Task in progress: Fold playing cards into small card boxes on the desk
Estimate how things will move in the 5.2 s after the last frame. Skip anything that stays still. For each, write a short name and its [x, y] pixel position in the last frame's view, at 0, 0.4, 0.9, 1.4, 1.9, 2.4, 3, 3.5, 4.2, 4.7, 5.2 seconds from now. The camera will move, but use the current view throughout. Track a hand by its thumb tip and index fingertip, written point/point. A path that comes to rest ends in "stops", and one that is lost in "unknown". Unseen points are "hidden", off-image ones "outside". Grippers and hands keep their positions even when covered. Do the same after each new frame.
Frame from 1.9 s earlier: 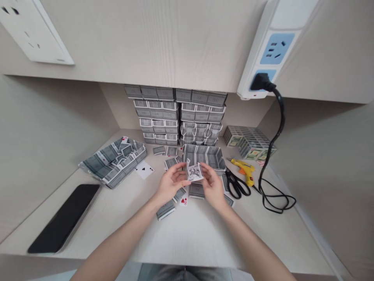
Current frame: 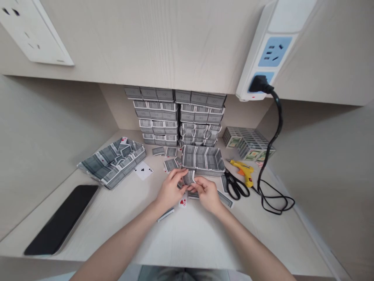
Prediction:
folded grey-backed playing card: [190, 178] [194, 180] [191, 178] [196, 180] [193, 185] [193, 189] stops
flat clubs playing card: [143, 170] [143, 170] [143, 170] [143, 170] [143, 170] [150, 167] [155, 166] [164, 161] [168, 160] [157, 156] [159, 158]
open tray made of playing cards: [202, 159] [202, 159] [202, 159] [202, 159] [202, 159] [202, 159] [204, 163] [221, 147] [203, 162] [194, 163] [197, 159]
left hand: [185, 185]/[188, 172] [188, 188]/[195, 175] [187, 186]/[190, 171] [190, 189]/[190, 172] [172, 173]/[168, 161] [166, 172]/[165, 163] [166, 170]/[165, 166] [170, 166]/[172, 162] [170, 167]/[175, 162] [162, 163]/[163, 159] [167, 168]/[163, 154]
right hand: [192, 183]/[189, 183] [192, 180]/[192, 179] [192, 183]/[192, 183] [198, 177]/[196, 178] [195, 181]/[196, 183] [198, 178]/[199, 183] [202, 174]/[205, 171] [226, 163]/[232, 163] [206, 172]/[209, 169] [205, 172]/[204, 167] [204, 173]/[204, 170]

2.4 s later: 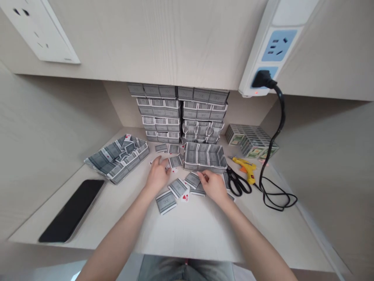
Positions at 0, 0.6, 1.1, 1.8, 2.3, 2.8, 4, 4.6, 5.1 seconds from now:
folded grey-backed playing card: [178, 188] [178, 188] [178, 188] [178, 188] [178, 188] [178, 188] [181, 187] [192, 184] [183, 170]
flat clubs playing card: [154, 162] [158, 162] [167, 157] [171, 156] [160, 152] [162, 154] [195, 171] [204, 165] [208, 166]
open tray made of playing cards: [205, 157] [206, 159] [223, 143] [205, 157] [197, 159] [200, 153] stops
left hand: [169, 168]/[167, 160] [169, 166]/[168, 162] [172, 162]/[175, 158] [173, 163]/[178, 158] [165, 160]/[166, 156] [170, 164]/[166, 150] [182, 198]/[178, 182] [190, 183]/[189, 180] [184, 170]/[180, 168]
right hand: [200, 174]/[201, 179] [204, 171]/[207, 167] [228, 160]/[234, 159] [208, 168]/[211, 166] [207, 169]/[206, 163] [206, 169]/[206, 166] [202, 173]/[204, 166] [209, 168]/[208, 160] [210, 166]/[210, 163]

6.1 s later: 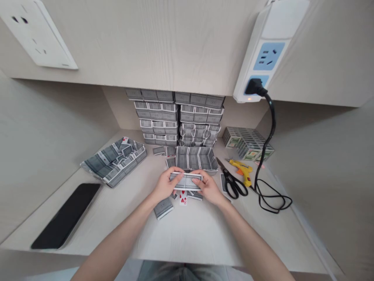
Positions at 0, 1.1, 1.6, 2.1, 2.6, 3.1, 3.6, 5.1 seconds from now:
folded grey-backed playing card: [178, 180] [174, 174] [174, 178] [173, 175] [172, 174] [174, 178] [178, 183] [179, 182]
flat clubs playing card: [192, 182] [181, 172] [182, 177] [182, 173] [181, 172] [183, 178] [185, 184] [185, 183]
left hand: [184, 176]/[183, 175] [170, 164]/[175, 167] [178, 172]/[179, 170] [176, 168]/[176, 167] [175, 167]/[175, 166] [178, 172]/[179, 171] [181, 176]/[181, 178] [181, 174]/[181, 176]
right hand: [192, 181]/[191, 177] [189, 192]/[192, 177] [191, 187]/[195, 170] [191, 188]/[193, 169] [192, 187]/[193, 169] [191, 188]/[192, 169] [188, 196]/[187, 177] [188, 193]/[187, 175]

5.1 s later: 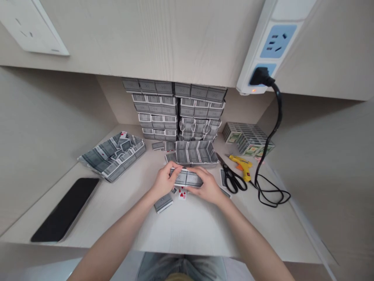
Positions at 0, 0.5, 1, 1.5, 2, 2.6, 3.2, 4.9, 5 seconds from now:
folded grey-backed playing card: [193, 180] [193, 180] [193, 180] [192, 175] [192, 181] [187, 193] stops
folded grey-backed playing card: [179, 177] [179, 177] [180, 178] [177, 174] [179, 179] [175, 186] stops
green playing card pack: hidden hidden hidden hidden hidden hidden hidden [253, 123] [234, 136]
left hand: [180, 169]/[180, 171] [180, 169]/[180, 171] [184, 175]/[183, 173] [185, 175]/[182, 165] [187, 178]/[187, 173] [182, 172]/[184, 174] [165, 167]/[162, 171] [170, 165]/[166, 170] [171, 163]/[167, 169]
right hand: [188, 188]/[187, 170] [187, 189]/[187, 170] [186, 189]/[186, 171] [194, 173]/[193, 172] [192, 175]/[192, 178] [207, 165]/[204, 172] [238, 147]/[237, 142] [259, 124]/[263, 121] [244, 133]/[244, 134]

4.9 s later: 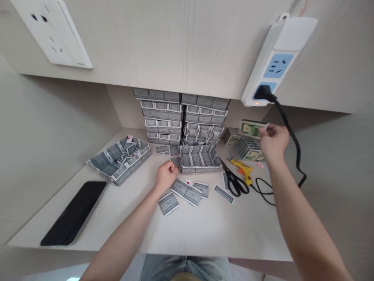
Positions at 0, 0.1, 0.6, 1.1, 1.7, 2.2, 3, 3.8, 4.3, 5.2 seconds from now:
green playing card pack: [254, 130] [237, 141] [196, 172] [194, 175] [198, 174] [200, 176] [200, 176] [203, 170] [206, 168] [205, 173]
left hand: [175, 168]/[172, 173] [177, 166]/[174, 172] [190, 179]/[186, 163] [192, 182]/[190, 168] [194, 182]/[189, 161] [193, 180]/[194, 173] [187, 174]/[189, 175] [193, 179]/[194, 181] [192, 182]/[196, 184] [192, 189]/[200, 189]
right hand: [259, 130]/[263, 127] [246, 139]/[246, 140] [209, 169]/[206, 167] [205, 178]/[200, 172] [200, 182]/[205, 163] [201, 179]/[205, 175] [200, 179]/[203, 174] [204, 175]/[209, 171] [210, 170]/[211, 166] [210, 170]/[206, 169]

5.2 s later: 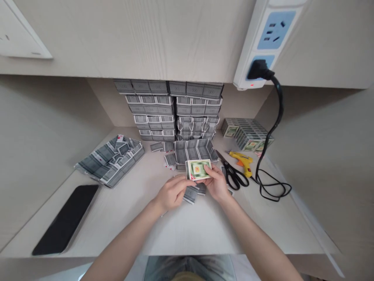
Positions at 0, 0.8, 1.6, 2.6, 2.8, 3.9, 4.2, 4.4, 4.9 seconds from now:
green playing card pack: [199, 170] [202, 180] [203, 179] [204, 185] [204, 185] [211, 171] [206, 171] [200, 171] [197, 173]
left hand: [186, 187]/[195, 187] [187, 182]/[192, 172] [190, 179]/[192, 176] [199, 199]/[191, 192] [199, 199]/[191, 193] [193, 193]/[186, 180] [182, 172]/[183, 174] [189, 176]/[187, 174] [189, 177]/[190, 179]
right hand: [205, 167]/[202, 165] [207, 166]/[202, 163] [208, 165]/[203, 163] [204, 170]/[200, 168] [204, 169]/[199, 168] [219, 159]/[214, 158] [217, 160]/[212, 159] [208, 165]/[207, 160] [206, 167]/[206, 161]

